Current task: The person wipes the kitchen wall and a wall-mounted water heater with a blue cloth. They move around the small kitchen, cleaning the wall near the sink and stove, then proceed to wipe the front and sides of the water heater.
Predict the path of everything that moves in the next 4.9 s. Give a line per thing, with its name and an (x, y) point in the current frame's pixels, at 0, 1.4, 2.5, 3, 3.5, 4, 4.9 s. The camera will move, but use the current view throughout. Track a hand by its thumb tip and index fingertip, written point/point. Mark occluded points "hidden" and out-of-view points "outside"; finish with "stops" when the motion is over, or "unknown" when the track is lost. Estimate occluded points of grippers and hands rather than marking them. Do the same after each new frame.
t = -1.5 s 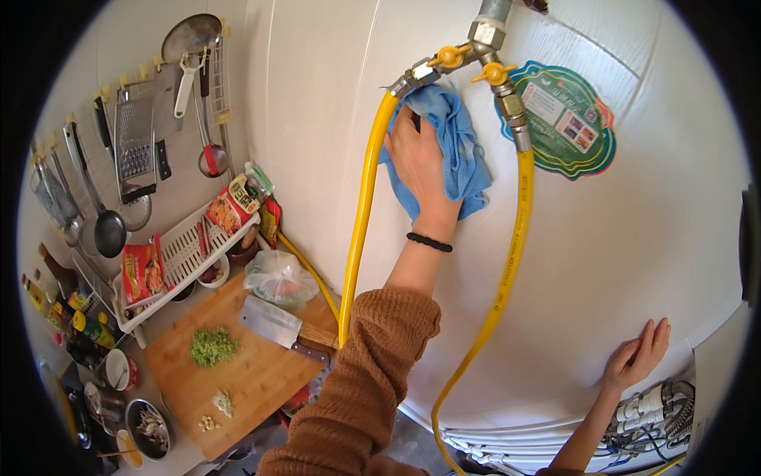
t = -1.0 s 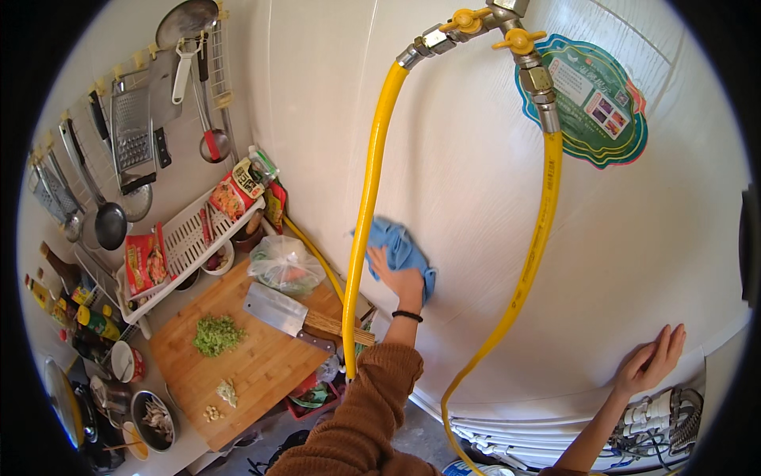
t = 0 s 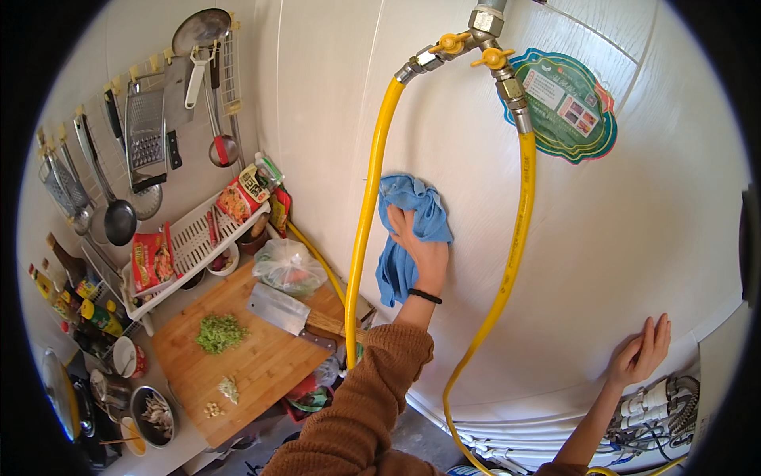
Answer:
blue cloth: (410, 232) (454, 199) (215, 292) (329, 210) (365, 205) (362, 184) (368, 106)
left hand: (436, 217)/(411, 195) (510, 204)/(493, 190) (165, 289)/(183, 246) (343, 199)/(343, 190) (375, 206)/(375, 195) (392, 184)/(390, 173) (404, 101)/(398, 98)
right hand: (649, 338)/(655, 317) (651, 339)/(653, 320) (655, 329)/(658, 312) (657, 346)/(666, 331) (661, 354)/(671, 339) (657, 354)/(668, 340) (647, 350)/(660, 339)

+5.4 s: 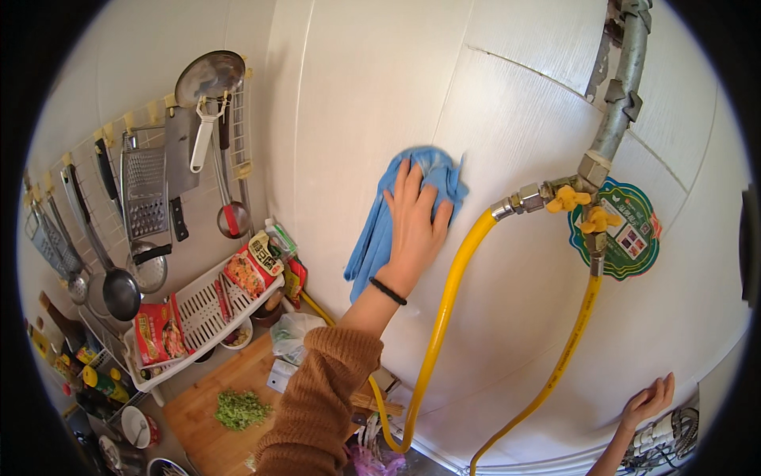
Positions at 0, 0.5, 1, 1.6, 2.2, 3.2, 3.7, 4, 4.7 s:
blue cloth: (405, 209) (407, 201) (459, 133) (407, 156) (400, 181) (455, 144) (390, 22) (361, 54) (377, 2)
left hand: (445, 199)/(438, 196) (446, 196)/(439, 193) (527, 146)/(510, 122) (462, 146)/(451, 131) (457, 171)/(445, 156) (528, 155)/(517, 130) outside (421, 10)/outside outside

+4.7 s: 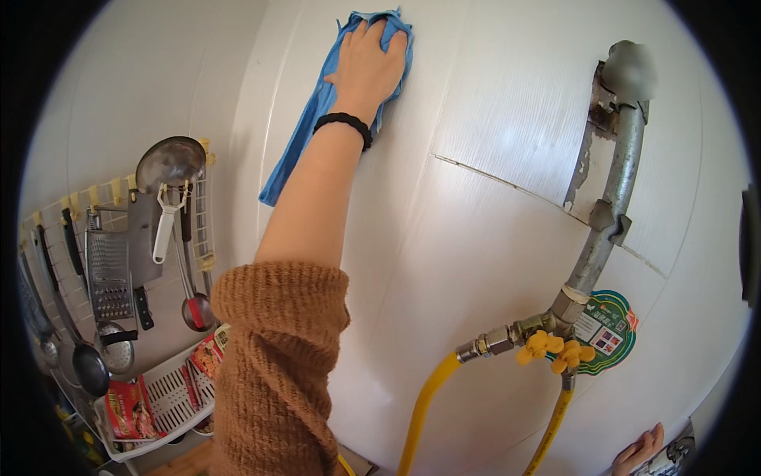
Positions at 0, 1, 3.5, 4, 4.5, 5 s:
blue cloth: (347, 89) (436, 111) (286, 318) (275, 317) (313, 339) outside
left hand: (401, 39)/(388, 25) (552, 80)/(528, 42) (279, 272)/(269, 271) (272, 281)/(266, 284) (319, 304)/(324, 297) (265, 452)/(275, 444)

